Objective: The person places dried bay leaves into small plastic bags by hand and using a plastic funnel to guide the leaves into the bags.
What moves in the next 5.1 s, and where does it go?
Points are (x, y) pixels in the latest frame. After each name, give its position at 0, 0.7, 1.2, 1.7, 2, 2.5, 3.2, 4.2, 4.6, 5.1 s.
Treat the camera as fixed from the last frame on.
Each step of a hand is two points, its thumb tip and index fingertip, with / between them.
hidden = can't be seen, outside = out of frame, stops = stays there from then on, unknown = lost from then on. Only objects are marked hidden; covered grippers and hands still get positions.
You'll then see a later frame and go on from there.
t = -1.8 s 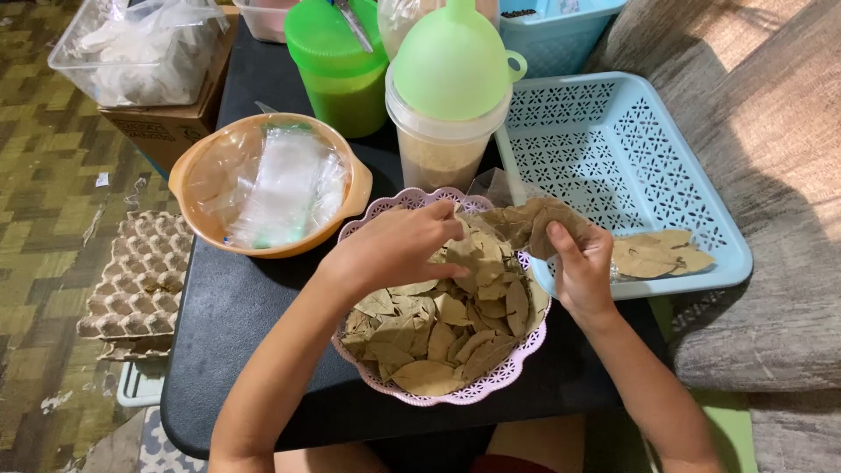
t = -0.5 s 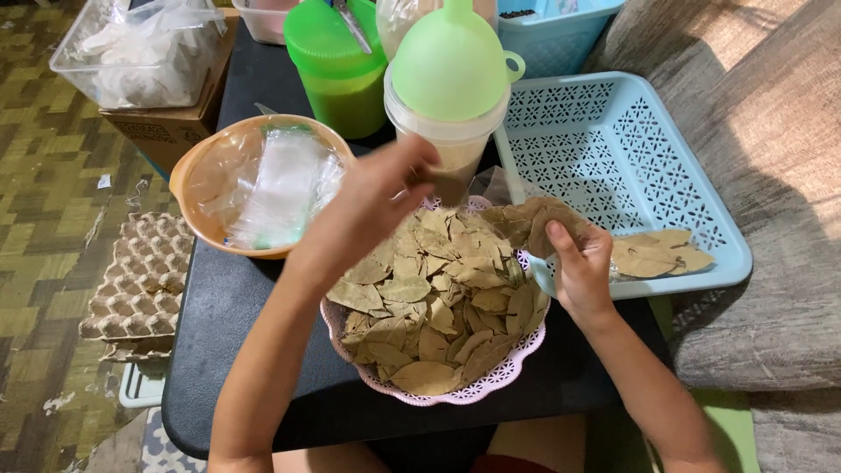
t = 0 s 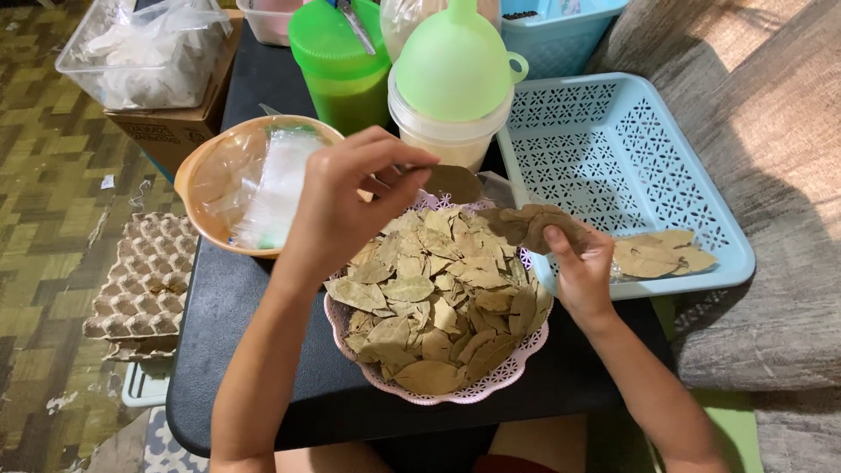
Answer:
small clear plastic bag of bay leaves: (534, 227) (529, 231) (528, 232) (525, 232) (522, 232) (519, 237) (520, 231) (496, 249) (506, 247) (517, 239)
dried bay leaf: (451, 183) (499, 211) (495, 212) (491, 211) (485, 206) (500, 217) hidden hidden hidden hidden
left hand: (427, 174)/(435, 159) (477, 212)/(480, 198) (466, 211)/(467, 202) (463, 215)/(463, 209) (451, 211)/(444, 204) (475, 220)/(474, 211) (483, 188)/(490, 177) (481, 242)/(474, 240) (493, 249)/(487, 242) (518, 261)/(517, 237)
right hand: (545, 221)/(531, 231) (536, 229)/(529, 228) (540, 230)/(522, 224) (533, 234)/(525, 228) (532, 233)/(518, 228) (513, 240)/(511, 232) (525, 231)/(519, 228) (500, 264)/(499, 236) (499, 264)/(499, 259) (513, 255)/(517, 239)

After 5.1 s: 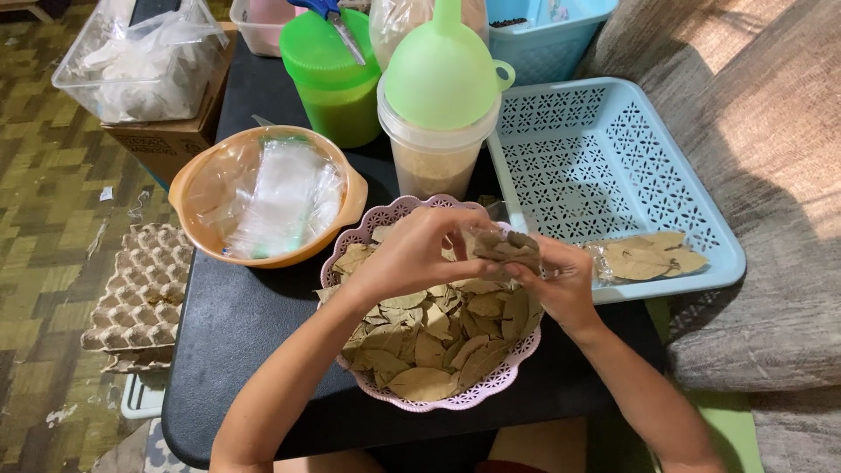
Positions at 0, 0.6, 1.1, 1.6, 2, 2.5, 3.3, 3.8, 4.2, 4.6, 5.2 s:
small clear plastic bag of bay leaves: (502, 248) (491, 211) (646, 256) (652, 254) (652, 258) (657, 256) (639, 256) stops
small clear plastic bag: hidden hidden hidden hidden hidden hidden hidden hidden (279, 192) (283, 179) (487, 255)
left hand: (500, 273)/(499, 248) (492, 200)/(487, 203) (653, 243)/(645, 236) (654, 249)/(662, 222) (658, 274)/(671, 258) (665, 271)/(677, 249) (442, 207)/(443, 192) (273, 198)/(258, 188) (295, 191)/(288, 187) (285, 172)/(285, 167) (471, 237)/(462, 229)
right hand: (500, 264)/(503, 248) (541, 313)/(540, 263) (552, 367)/(537, 366) (566, 361)/(547, 363) (567, 350)/(548, 352) (560, 350)/(546, 349) (488, 303)/(471, 293) (482, 281)/(467, 277) (487, 277)/(475, 276) (491, 275)/(475, 274) (537, 283)/(495, 220)

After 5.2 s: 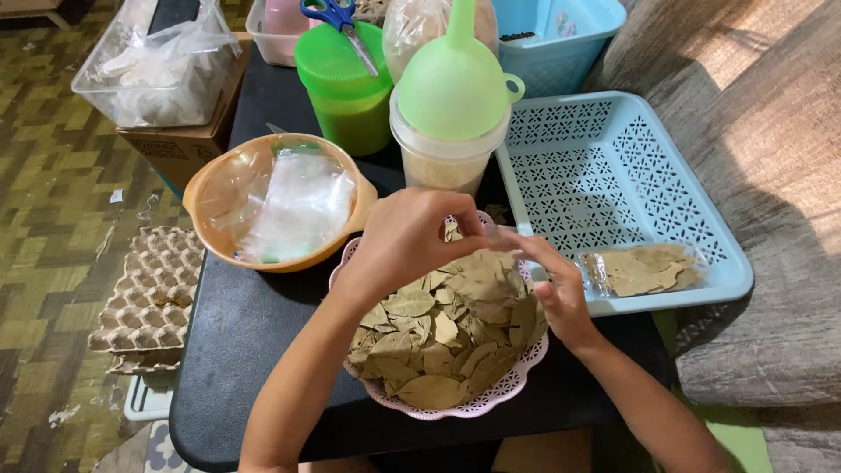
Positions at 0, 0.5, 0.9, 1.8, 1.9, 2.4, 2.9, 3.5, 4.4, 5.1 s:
small clear plastic bag: (497, 263) (509, 281) (517, 278) (524, 269) (524, 269) (518, 269) (514, 283) (515, 276) stops
dried bay leaf: hidden hidden hidden hidden hidden hidden hidden hidden (405, 241) (462, 216)
left hand: (481, 244)/(473, 236) (489, 254)/(484, 253) (494, 256)/(496, 242) (520, 273)/(513, 271) (522, 275)/(513, 275) (512, 300)/(501, 310) (498, 329)/(510, 296) (486, 303)/(500, 273) (404, 240)/(397, 234) (452, 224)/(449, 217)
right hand: (546, 291)/(504, 228) (527, 256)/(508, 248) (528, 246)/(520, 248) (505, 266)/(518, 251) (505, 264)/(515, 248) (487, 280)/(511, 233) (484, 318)/(498, 251) (495, 289)/(496, 257) (505, 301)/(497, 255) (483, 299)/(496, 247)

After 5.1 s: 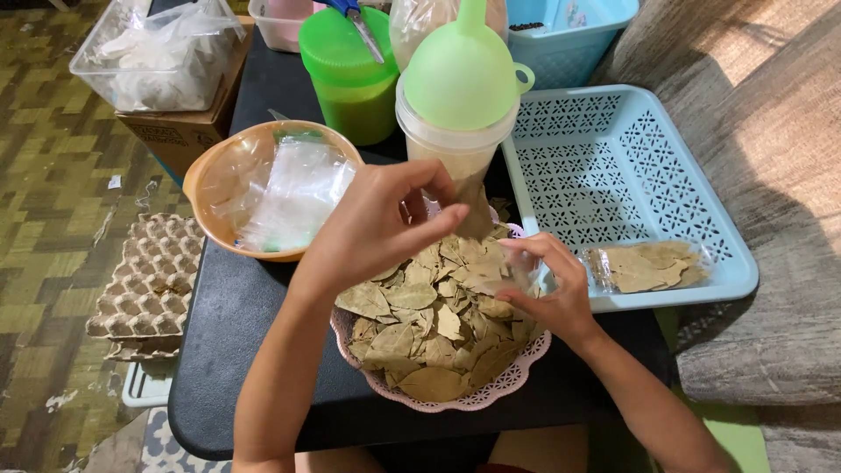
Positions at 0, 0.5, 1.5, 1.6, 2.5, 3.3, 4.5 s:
small clear plastic bag: (518, 269) (523, 266) (526, 265) (528, 265) (534, 255) (525, 251) (526, 251)
dried bay leaf: (472, 210) (500, 256) (521, 260) (524, 259) (545, 258) stops
left hand: (462, 218)/(459, 211) (491, 259)/(485, 252) (524, 279)/(482, 249) (525, 303)/(496, 264) (508, 240)/(503, 249) (432, 227)/(444, 216) (413, 198)/(424, 181)
right hand: (488, 294)/(503, 242) (491, 286)/(508, 240) (494, 285)/(508, 242) (498, 285)/(509, 240) (574, 237)/(550, 229) (557, 240)/(537, 231) (561, 240)/(542, 222)

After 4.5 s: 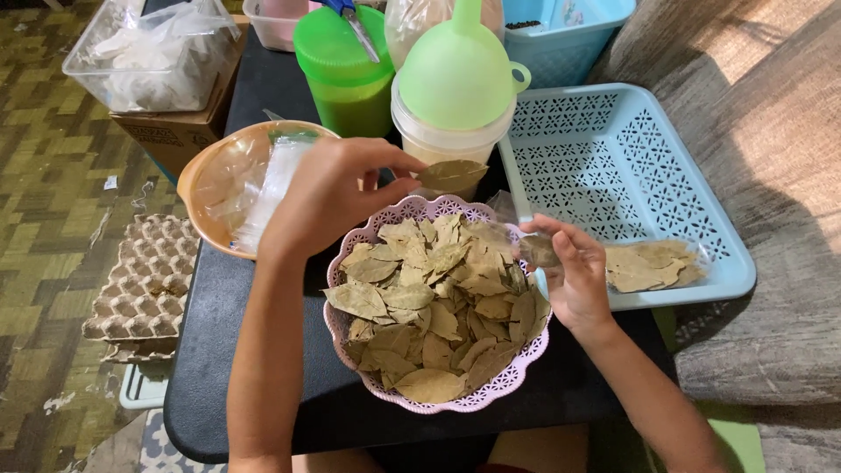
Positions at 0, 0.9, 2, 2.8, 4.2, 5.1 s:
dried bay leaf: (451, 175) (531, 228) (555, 239) stops
left hand: (412, 192)/(423, 175) (495, 235)/(491, 226) (509, 203)/(521, 231) (516, 255)/(518, 254) (382, 272)/(383, 246) (417, 252)/(412, 229)
right hand: (560, 235)/(541, 217) (549, 233)/(533, 220) (559, 231)/(542, 226) (556, 235)/(539, 226) (562, 235)/(558, 227) (563, 234)/(558, 227)

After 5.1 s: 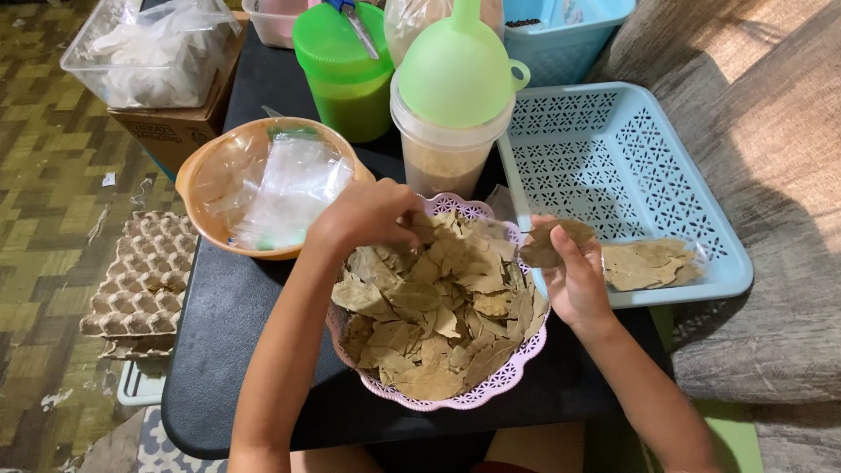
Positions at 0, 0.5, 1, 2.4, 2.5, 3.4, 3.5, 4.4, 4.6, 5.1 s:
dried bay leaf: hidden hidden (458, 273) (461, 175) (455, 169) (499, 216) (502, 215) (452, 194) (464, 202) (504, 222)
left hand: (416, 249)/(411, 227) (462, 248)/(457, 231) (448, 256)/(466, 250) (425, 181)/(435, 169) (416, 168)/(425, 160) (474, 208)/(478, 204) (476, 208)/(477, 201) (420, 178)/(432, 174) (436, 192)/(443, 187) (474, 221)/(477, 208)

